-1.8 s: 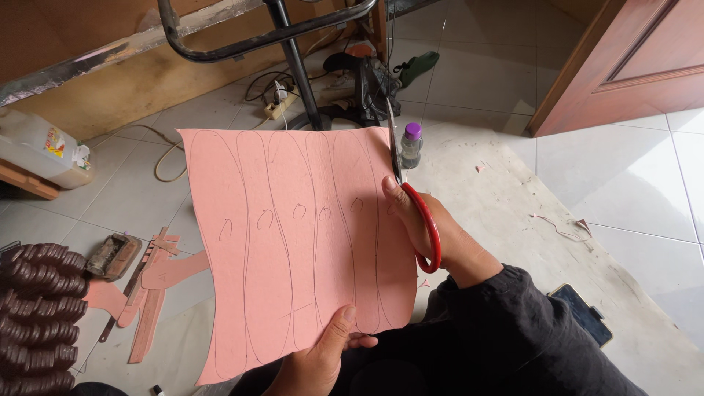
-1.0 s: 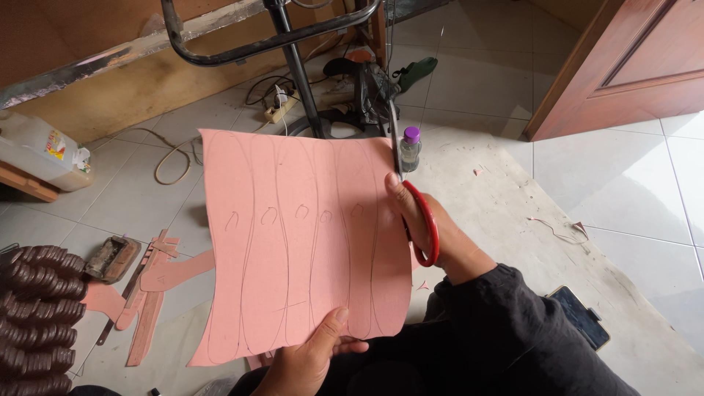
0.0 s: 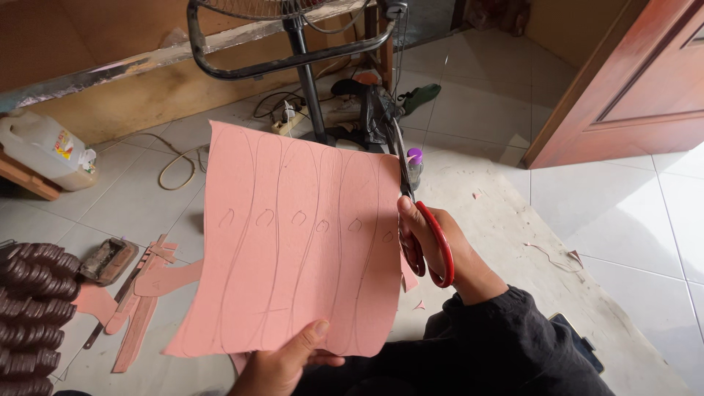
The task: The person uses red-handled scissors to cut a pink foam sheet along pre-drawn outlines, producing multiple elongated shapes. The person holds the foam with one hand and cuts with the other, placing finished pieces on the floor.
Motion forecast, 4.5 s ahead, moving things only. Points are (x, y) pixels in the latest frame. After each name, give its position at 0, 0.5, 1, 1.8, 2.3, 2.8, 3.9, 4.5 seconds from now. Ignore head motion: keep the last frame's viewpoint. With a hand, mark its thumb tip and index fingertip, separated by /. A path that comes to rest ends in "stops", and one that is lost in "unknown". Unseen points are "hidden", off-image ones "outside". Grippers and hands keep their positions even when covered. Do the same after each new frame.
pink foam sheet with drawn outlines: (297, 249) (294, 250) (273, 258) (279, 258) (298, 231) (316, 152) (227, 110) (197, 120)
red-handled scissors: (410, 200) (405, 208) (391, 217) (415, 207) (415, 210) (426, 190) (364, 228) (328, 223)
left hand: (323, 321)/(314, 284) (298, 327)/(308, 299) (275, 340)/(282, 311) (268, 344)/(272, 316) (235, 280)/(252, 263) (159, 196)/(231, 180) (286, 205)/(290, 198) (282, 200)/(288, 190)
right hand: (404, 198)/(414, 240) (401, 208)/(407, 247) (387, 222)/(405, 258) (405, 209)/(411, 245) (402, 236)/(401, 235) (408, 215)/(399, 211) (334, 245)/(339, 249) (303, 247)/(314, 243)

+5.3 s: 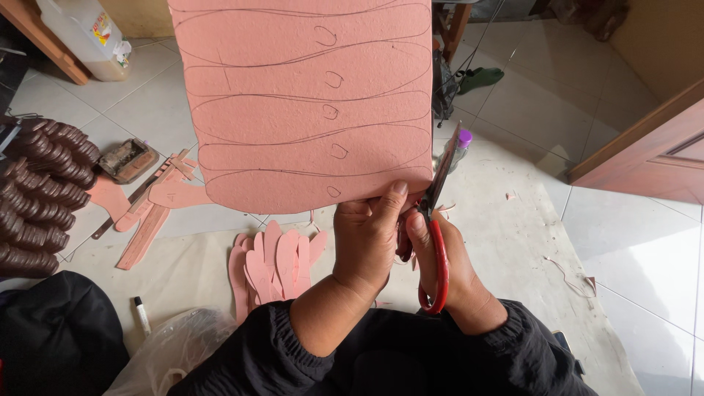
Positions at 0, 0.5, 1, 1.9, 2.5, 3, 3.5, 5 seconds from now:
pink foam sheet with drawn outlines: (311, 97) (314, 94) (289, 87) (298, 102) (317, 92) (323, 80) (347, 83) (367, 77)
red-handled scissors: (426, 213) (432, 210) (421, 215) (630, 54) (518, 113) (415, 211) (430, 211) (435, 219)
left hand: (400, 187)/(417, 194) (399, 181)/(411, 176) (378, 175)/(381, 167) (369, 161)/(368, 155) (373, 156)/(377, 152) (376, 168)/(385, 161) (394, 180)/(408, 173) (391, 189)/(403, 188)
right hand: (414, 216)/(404, 236) (418, 218)/(415, 244) (415, 225)/(415, 255) (575, 27)/(587, 65) (492, 108)/(500, 144) (402, 229)/(400, 243) (418, 223)/(405, 226) (421, 230)/(427, 247)

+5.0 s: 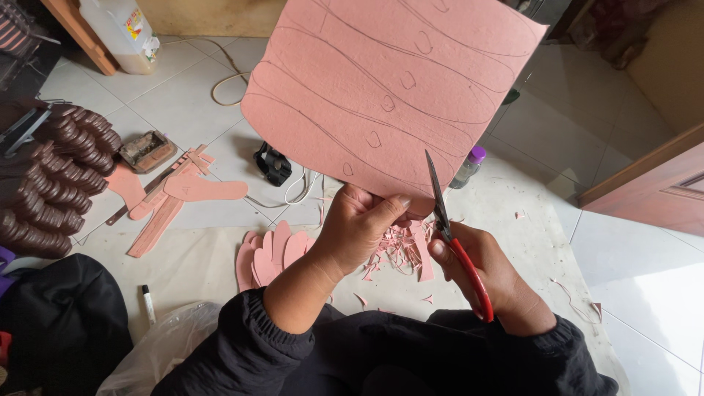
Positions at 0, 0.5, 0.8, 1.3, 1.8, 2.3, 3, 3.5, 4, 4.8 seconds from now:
pink foam sheet with drawn outlines: (391, 88) (409, 84) (446, 66) (477, 67) (480, 73) (470, 75) (473, 105) (462, 107) (458, 119) (469, 128)
red-handled scissors: (445, 231) (439, 235) (434, 229) (439, 232) (440, 237) (434, 238) (432, 244) (428, 247) (426, 256) (433, 258)
left hand: (405, 198)/(417, 198) (398, 199)/(409, 194) (410, 186)/(417, 183) (417, 197)/(419, 201) (412, 198)/(415, 201) (408, 199)/(415, 198) (406, 208)/(413, 207) (402, 211)/(407, 213) (385, 186)/(390, 189) (395, 195)/(399, 197)
right hand: (431, 240)/(435, 258) (425, 248)/(434, 261) (417, 236)/(415, 251) (424, 241)/(421, 251) (424, 244)/(430, 265) (415, 246)/(427, 270) (418, 251)/(428, 284) (411, 251)/(427, 285) (409, 264)/(419, 286) (416, 258)/(431, 298)

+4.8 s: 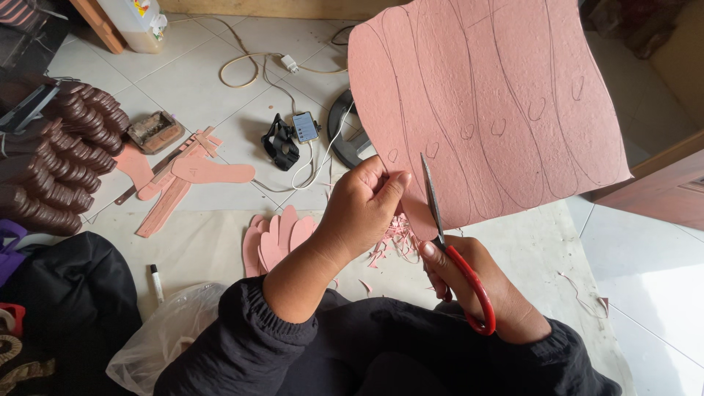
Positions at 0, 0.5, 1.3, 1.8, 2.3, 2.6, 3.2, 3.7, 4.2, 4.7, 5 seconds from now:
pink foam sheet with drawn outlines: (486, 108) (481, 106) (491, 109) (494, 129) (487, 122) (477, 129) (465, 114) (473, 117) (482, 114) (485, 113) (497, 115)
red-handled scissors: (442, 242) (442, 241) (436, 238) (432, 239) (427, 236) (428, 238) (439, 236) (445, 234) (449, 236) stops
left hand: (406, 176)/(410, 179) (404, 174)/(408, 179) (410, 173)/(398, 187) (410, 175)/(398, 191) (401, 172)/(390, 186) (401, 170)/(391, 183) (401, 169)/(406, 191) (409, 175)/(418, 190) (414, 180)/(426, 188) (415, 180)/(426, 183) (418, 185)/(429, 189)
right hand: (425, 241)/(439, 282) (424, 238)/(439, 280) (420, 239)/(427, 280) (419, 242)/(423, 284) (411, 258)/(420, 273) (410, 264)/(418, 277) (425, 250)/(426, 275) (426, 245)/(429, 272) (428, 250)/(444, 283) (429, 252)/(432, 274) (427, 259)/(438, 279)

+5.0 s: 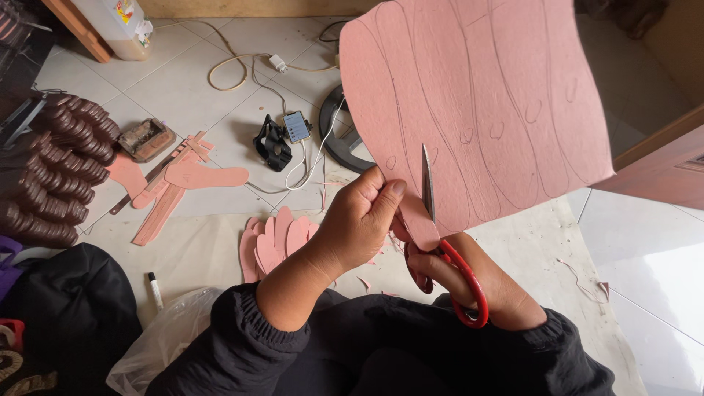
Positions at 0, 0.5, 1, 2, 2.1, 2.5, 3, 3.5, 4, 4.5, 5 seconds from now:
pink foam sheet with drawn outlines: (475, 110) (473, 116) (463, 109) (473, 120) (469, 120) (455, 125) (444, 129) (453, 124) (458, 120) (452, 121) (450, 122)
red-handled scissors: (437, 236) (431, 239) (426, 234) (420, 243) stops
left hand: (399, 185)/(412, 189) (397, 184)/(411, 183) (390, 175)/(396, 191) (387, 178)/(382, 199) (386, 178)/(379, 200) (384, 179)/(390, 194) (386, 183)/(388, 200) (388, 184)/(392, 199) (387, 183)/(392, 198) (388, 183)/(389, 202) (385, 182)/(382, 204)
right hand: (413, 260)/(425, 279) (408, 260)/(417, 282) (405, 261)/(407, 275) (409, 257)/(415, 287) (408, 260)/(416, 287) (404, 255)/(414, 284) (403, 255)/(403, 284) (405, 253)/(410, 285) (405, 261)/(417, 287) (404, 260)/(414, 283) (405, 258)/(414, 277)

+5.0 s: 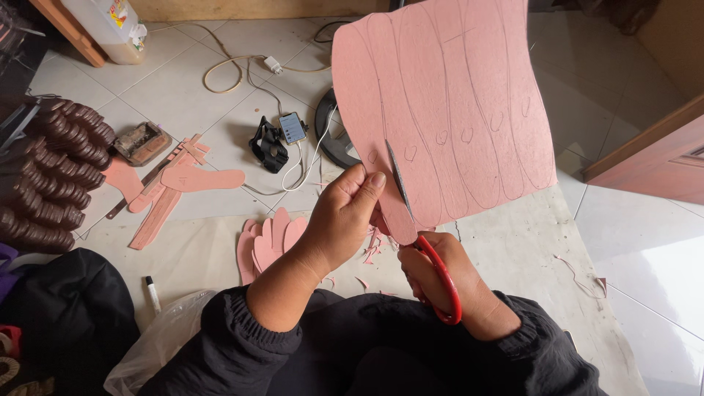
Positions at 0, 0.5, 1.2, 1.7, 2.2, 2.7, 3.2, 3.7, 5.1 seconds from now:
pink foam sheet with drawn outlines: (442, 116) (425, 130) (439, 125) (447, 131) (449, 128) (453, 126) (450, 124) (443, 124) (438, 117)
red-handled scissors: (417, 233) (411, 242) (414, 239) (420, 239) (420, 240) (423, 240) (423, 236) (423, 235) (410, 252)
left hand: (379, 177)/(377, 199) (358, 160)/(366, 170) (357, 157)/(368, 170) (373, 171)/(376, 182) (375, 175)/(378, 178) (377, 175)/(381, 177) (376, 173)/(376, 181) (375, 174)/(377, 182) (351, 150)/(357, 161)
right hand: (402, 253)/(411, 272) (396, 265)/(412, 288) (400, 262)/(408, 287) (400, 263)/(410, 285) (391, 261)/(401, 274) (395, 248)/(406, 271) (395, 253)/(411, 272) (400, 258)/(412, 268) (396, 271)/(395, 295)

